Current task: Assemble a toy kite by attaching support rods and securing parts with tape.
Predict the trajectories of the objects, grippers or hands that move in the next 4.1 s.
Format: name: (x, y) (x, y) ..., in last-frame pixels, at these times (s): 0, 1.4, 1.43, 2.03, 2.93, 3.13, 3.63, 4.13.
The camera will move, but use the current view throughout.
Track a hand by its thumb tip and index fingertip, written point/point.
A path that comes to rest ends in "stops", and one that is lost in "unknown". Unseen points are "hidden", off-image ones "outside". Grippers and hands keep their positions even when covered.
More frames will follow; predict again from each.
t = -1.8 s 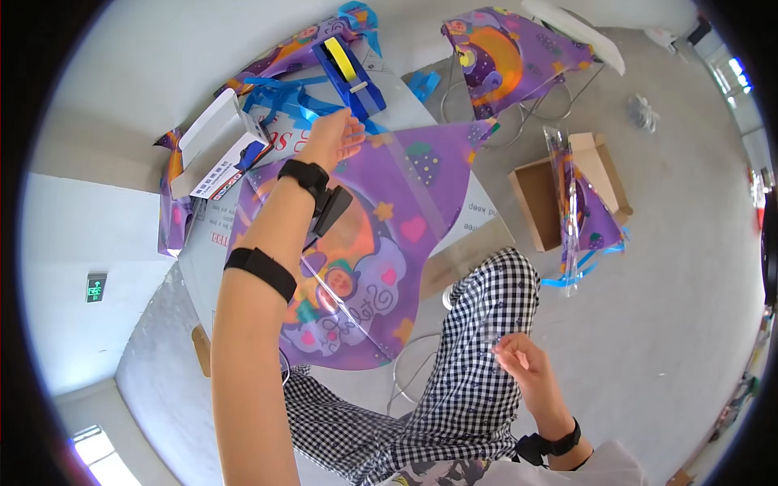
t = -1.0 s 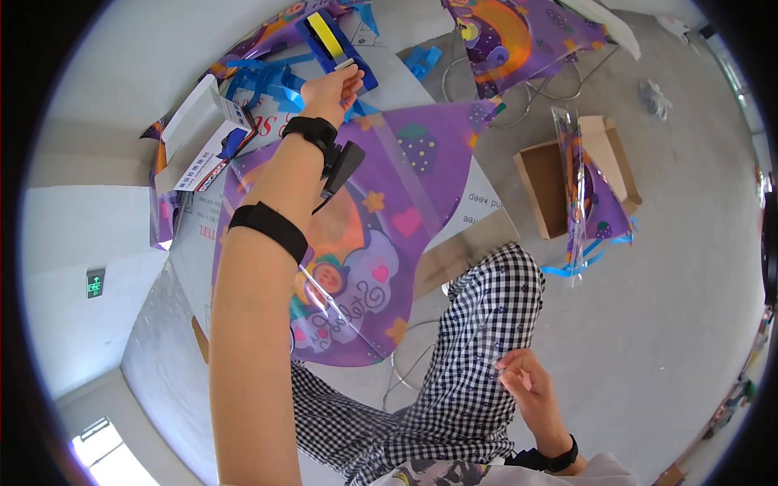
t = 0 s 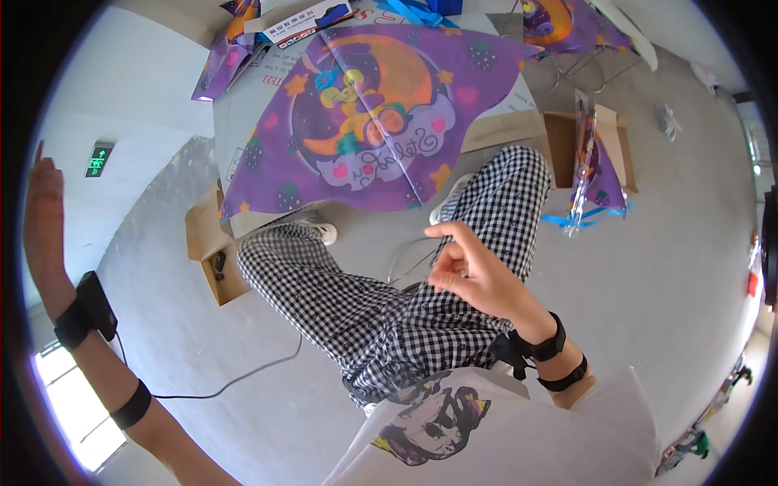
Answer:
white tape dispenser box: (301, 17) (301, 17) (301, 17) (301, 17) (301, 17) (311, 12) outside outside
long strip of clear tape: hidden (365, 95) (368, 95) (392, 99) (391, 97) (387, 94) (386, 82) (387, 87)
right hand: (434, 274)/(432, 245) (474, 199)/(470, 204) (469, 198)/(464, 203) (472, 193)/(464, 195) (457, 193)/(455, 195) (456, 199)/(454, 201) (449, 193)/(447, 195) (448, 202)/(447, 202)

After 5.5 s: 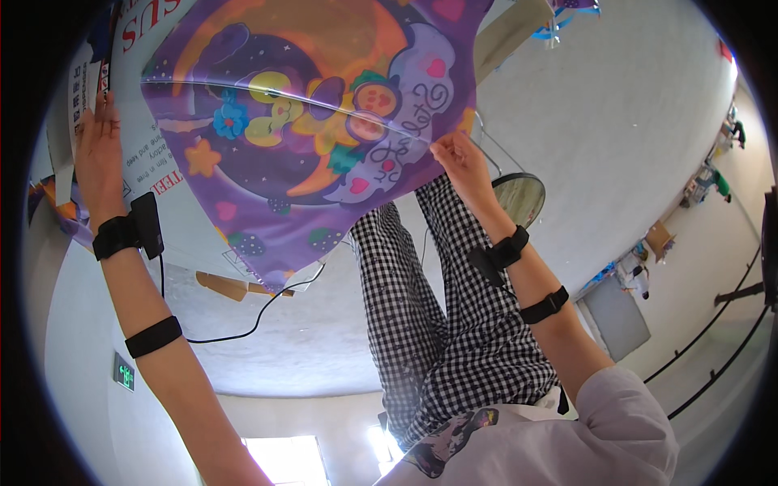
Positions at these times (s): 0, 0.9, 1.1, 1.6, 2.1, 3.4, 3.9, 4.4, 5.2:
long strip of clear tape: (286, 97) (272, 92) (273, 92) (264, 90) (271, 91) stops
left hand: (88, 114)/(92, 108) (99, 101)/(102, 95) (103, 98)/(106, 93) (111, 89)/(111, 87) (129, 85)/(120, 82) (132, 87)/(123, 81) (134, 87)/(124, 80) (144, 82)/(128, 77) (151, 81)/(133, 75)

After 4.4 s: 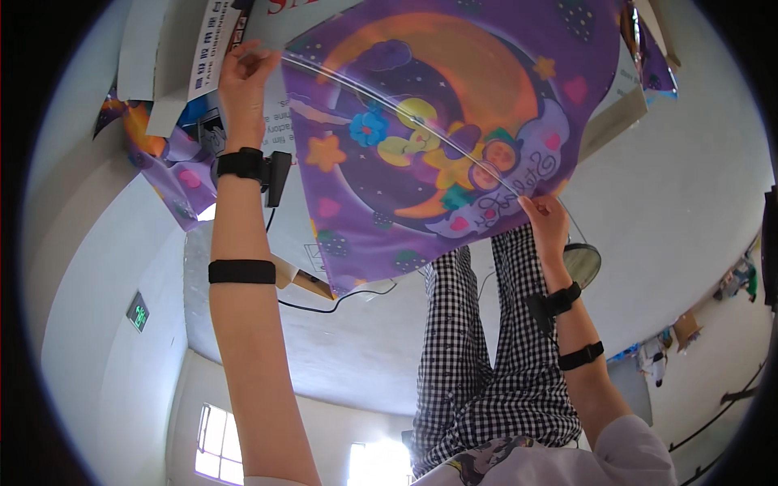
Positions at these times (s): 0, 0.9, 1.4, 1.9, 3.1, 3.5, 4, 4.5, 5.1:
long strip of clear tape: (411, 115) (414, 117) (414, 118) (413, 120) (398, 150) stops
left hand: (281, 54)/(262, 42) (287, 57)/(267, 42) (290, 55)/(270, 41) (289, 56)/(264, 43) (302, 103)/(307, 71) (310, 99)/(311, 73) (307, 98)/(309, 81) (390, 172)/(374, 140) (383, 169)/(370, 137)
right hand: (522, 199)/(533, 207) (524, 199)/(532, 207) (524, 199)/(533, 207) (520, 200)/(529, 206) (313, 69)/(301, 78) (363, 99)/(357, 110) (495, 206)/(486, 208) (461, 187)/(451, 188) (502, 214)/(488, 211)

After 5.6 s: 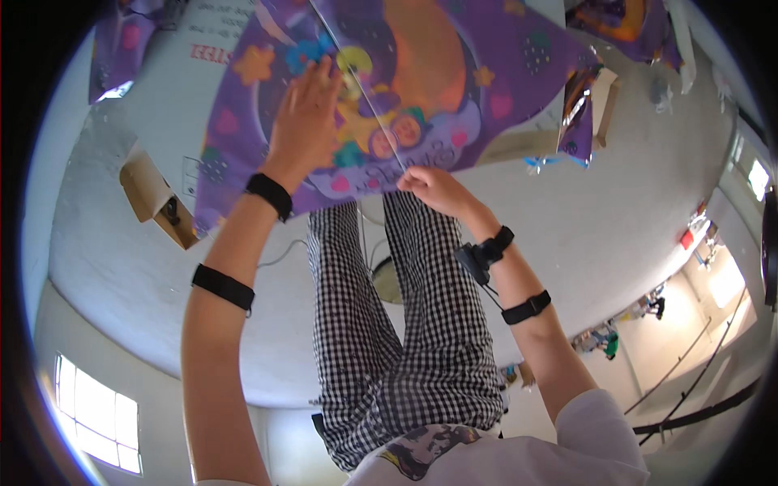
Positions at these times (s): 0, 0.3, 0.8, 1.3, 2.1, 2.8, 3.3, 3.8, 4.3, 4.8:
purple cartoon kite sheet: (367, 103) (367, 103) (362, 100) (355, 90) (363, 95) (353, 87) (352, 91) (356, 100) stops
left hand: (330, 110)/(340, 72) (285, 52)/(279, 31) outside outside outside outside outside (297, 3)/outside (277, 4)/outside (270, 12)/(274, 4)
right hand: (414, 186)/(403, 185) (409, 85)/(402, 82) outside outside outside outside outside outside (311, 5)/outside outside

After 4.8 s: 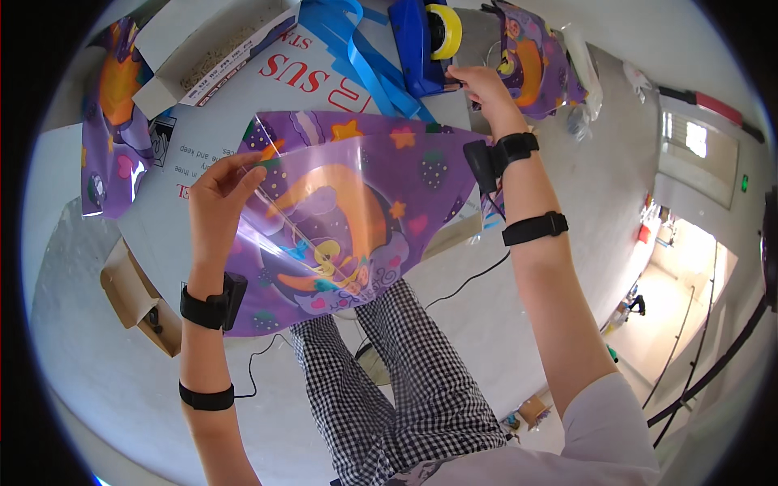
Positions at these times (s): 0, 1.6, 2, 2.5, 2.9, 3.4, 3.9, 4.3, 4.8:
purple cartoon kite sheet: (326, 228) (323, 234) (323, 233) (321, 242) (309, 251) (299, 251) (304, 248) (302, 257) (236, 294)
short piece of clear tape: hidden (456, 86) (457, 88) (423, 133) (265, 153) (265, 153) (271, 150) (279, 173) (301, 241)
left hand: (259, 168)/(258, 158) (259, 181)/(256, 165) (260, 184)/(256, 167) (260, 190)/(250, 175) (267, 195)/(261, 181) (254, 162)/(265, 163) (259, 154)/(271, 161) (296, 205)/(280, 203) (333, 278)/(309, 291)
right hand: (446, 66)/(449, 73) (456, 94)/(455, 96) (458, 95)/(457, 100) (420, 142)/(421, 138) (308, 165)/(278, 152) (282, 152)/(257, 137) (275, 120)/(269, 127) (279, 159)/(281, 157) (305, 254)/(297, 240)

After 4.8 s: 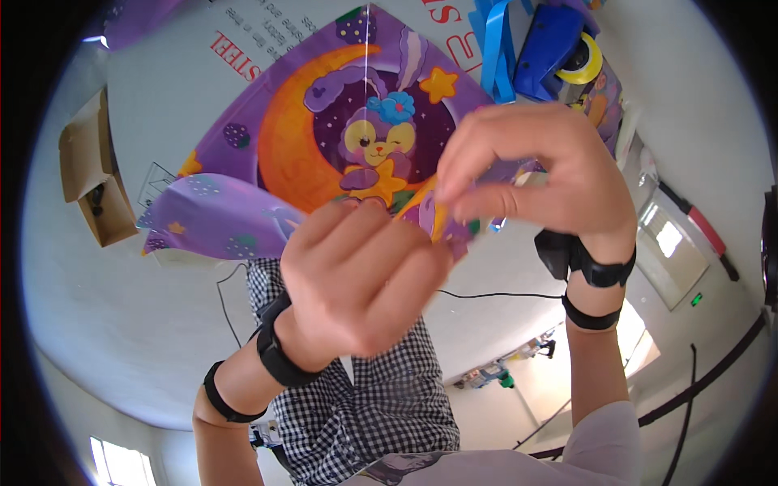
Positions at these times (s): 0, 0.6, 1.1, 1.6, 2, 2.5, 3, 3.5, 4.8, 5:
purple cartoon kite sheet: (292, 219) (368, 279) (369, 280) (369, 276) (384, 264) (383, 242) (370, 240) (384, 229) (327, 138) (327, 140)
short piece of clear tape: (432, 188) (453, 338) (455, 352) (455, 359) (452, 337) (440, 252) (420, 228) hidden hidden hidden
left hand: (437, 245)/(424, 255) (420, 366)/(432, 366) (419, 375)/(431, 370) (416, 363)/(423, 354) (430, 332)/(422, 325) (405, 263)/(400, 252) (403, 234)/(399, 225) (386, 195)/(377, 189) (163, 95)/(156, 77) (249, 137)/(249, 94)
right hand: (458, 213)/(457, 191) (465, 342)/(458, 315) (469, 354)/(462, 328) (480, 360)/(470, 341) (471, 348)/(462, 325) (445, 211)/(429, 203) (437, 235)/(428, 212) (420, 181)/(417, 162) (446, 45)/(468, 18) (362, 137)/(379, 93)

